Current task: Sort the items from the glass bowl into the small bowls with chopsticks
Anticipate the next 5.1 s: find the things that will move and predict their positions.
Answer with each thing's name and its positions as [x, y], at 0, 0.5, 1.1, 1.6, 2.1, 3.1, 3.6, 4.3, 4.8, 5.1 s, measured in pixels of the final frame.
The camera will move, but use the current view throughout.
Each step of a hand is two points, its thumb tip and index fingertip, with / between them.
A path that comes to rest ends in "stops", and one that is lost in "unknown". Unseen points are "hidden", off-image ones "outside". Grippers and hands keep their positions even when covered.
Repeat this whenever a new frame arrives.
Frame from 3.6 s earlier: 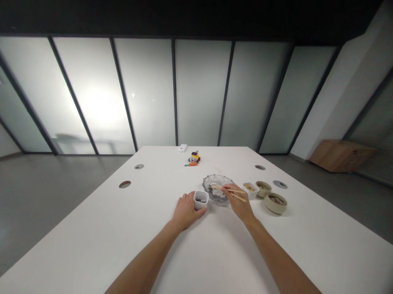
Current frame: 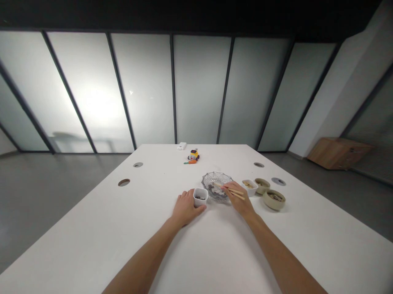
pair of wooden chopsticks: [230, 190] [239, 187] [231, 192] [230, 192] [234, 189] [225, 192] stops
right hand: [222, 187]/[221, 191] [232, 180]/[230, 184] [224, 188]/[223, 192] [224, 188]/[222, 191] [226, 185]/[225, 188] [218, 190]/[217, 193] [219, 189]/[218, 192] [220, 189]/[219, 192] [221, 188]/[220, 191] [219, 190]/[218, 193]

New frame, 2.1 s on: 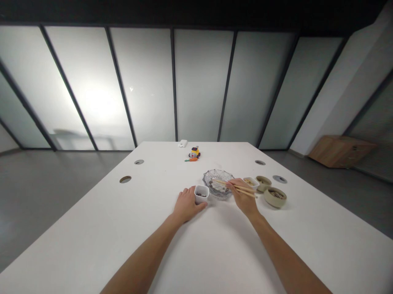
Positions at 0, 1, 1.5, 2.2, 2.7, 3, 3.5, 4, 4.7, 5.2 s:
pair of wooden chopsticks: [235, 186] [226, 189] [228, 189] [229, 189] [230, 190] [228, 189] [230, 189] [242, 184] [230, 186] [230, 187]
right hand: [228, 182]/[227, 185] [220, 187]/[218, 191] [220, 186]/[220, 189] [222, 186]/[221, 189] [223, 186]/[222, 188] [221, 188]/[219, 191] [222, 186]/[220, 189] [235, 179]/[231, 182] [223, 183]/[222, 185] [224, 184]/[222, 187]

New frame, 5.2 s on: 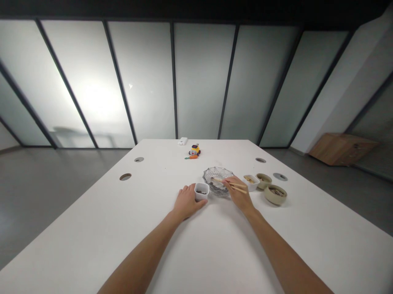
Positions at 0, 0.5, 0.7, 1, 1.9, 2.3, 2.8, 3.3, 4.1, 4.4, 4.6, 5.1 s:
pair of wooden chopsticks: [230, 185] [232, 184] [228, 186] [227, 186] [231, 187] [237, 182] [246, 182] [230, 186] [243, 182] [237, 186] [231, 187] [232, 187]
right hand: [224, 181]/[222, 184] [224, 181]/[223, 184] [222, 182]/[221, 185] [220, 184]/[218, 187] [223, 183]/[222, 187] [231, 177]/[228, 182] [238, 174]/[234, 179] [223, 183]/[222, 184] [236, 176]/[232, 179] [227, 181]/[226, 185] [223, 184]/[222, 188] [224, 183]/[223, 186]

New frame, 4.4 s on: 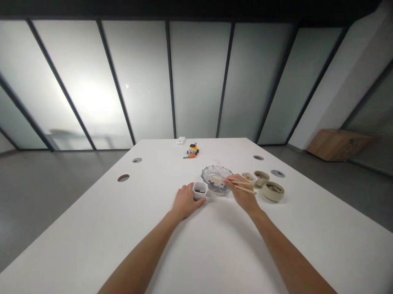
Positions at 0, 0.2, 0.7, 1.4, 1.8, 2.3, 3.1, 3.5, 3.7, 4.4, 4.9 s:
pair of wooden chopsticks: [235, 184] [229, 185] [230, 185] [228, 185] [226, 185] [227, 184] [231, 186] [230, 186] [229, 186] stops
right hand: [225, 179]/[224, 183] [221, 182]/[220, 186] [221, 182]/[220, 185] [220, 182]/[218, 186] [220, 182]/[218, 185] [220, 180]/[219, 184] [224, 182]/[222, 187] [223, 183]/[222, 188] [223, 183]/[222, 188] [220, 185]/[220, 190] [220, 185]/[219, 190]

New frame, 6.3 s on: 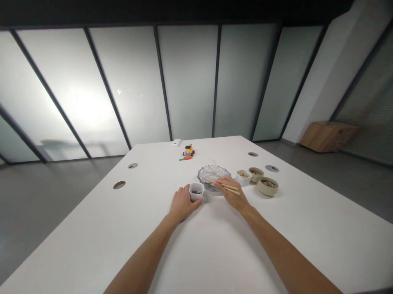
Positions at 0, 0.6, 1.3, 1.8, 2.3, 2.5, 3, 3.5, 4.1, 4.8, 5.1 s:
pair of wooden chopsticks: [222, 185] [224, 185] [223, 186] [222, 185] [223, 185] [222, 185] [222, 186] [230, 179] [227, 183] stops
right hand: [216, 182]/[214, 186] [215, 181]/[214, 186] [215, 182]/[214, 187] [215, 183]/[214, 186] [216, 182]/[215, 186] [215, 183]/[214, 186] [214, 183]/[213, 189] [222, 174]/[220, 179] [219, 180]/[219, 184] stops

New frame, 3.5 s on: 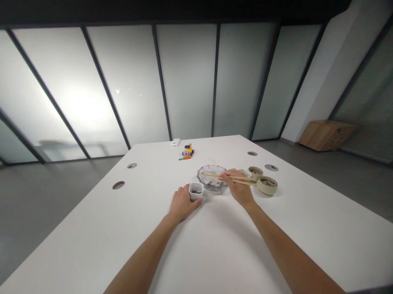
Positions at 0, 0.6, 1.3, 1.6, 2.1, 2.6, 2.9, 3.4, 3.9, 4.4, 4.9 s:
pair of wooden chopsticks: [230, 178] [226, 182] [226, 183] [225, 183] [226, 183] [226, 183] [225, 183] [225, 184] [222, 185] [231, 180] [229, 180]
right hand: [222, 174]/[220, 179] [218, 179]/[218, 183] [218, 180]/[217, 185] [217, 181]/[217, 185] [218, 181]/[217, 185] [218, 181]/[217, 185] [218, 181]/[216, 185] [217, 181]/[216, 186] [214, 184]/[214, 189] [220, 176]/[219, 181] [220, 177]/[218, 184]

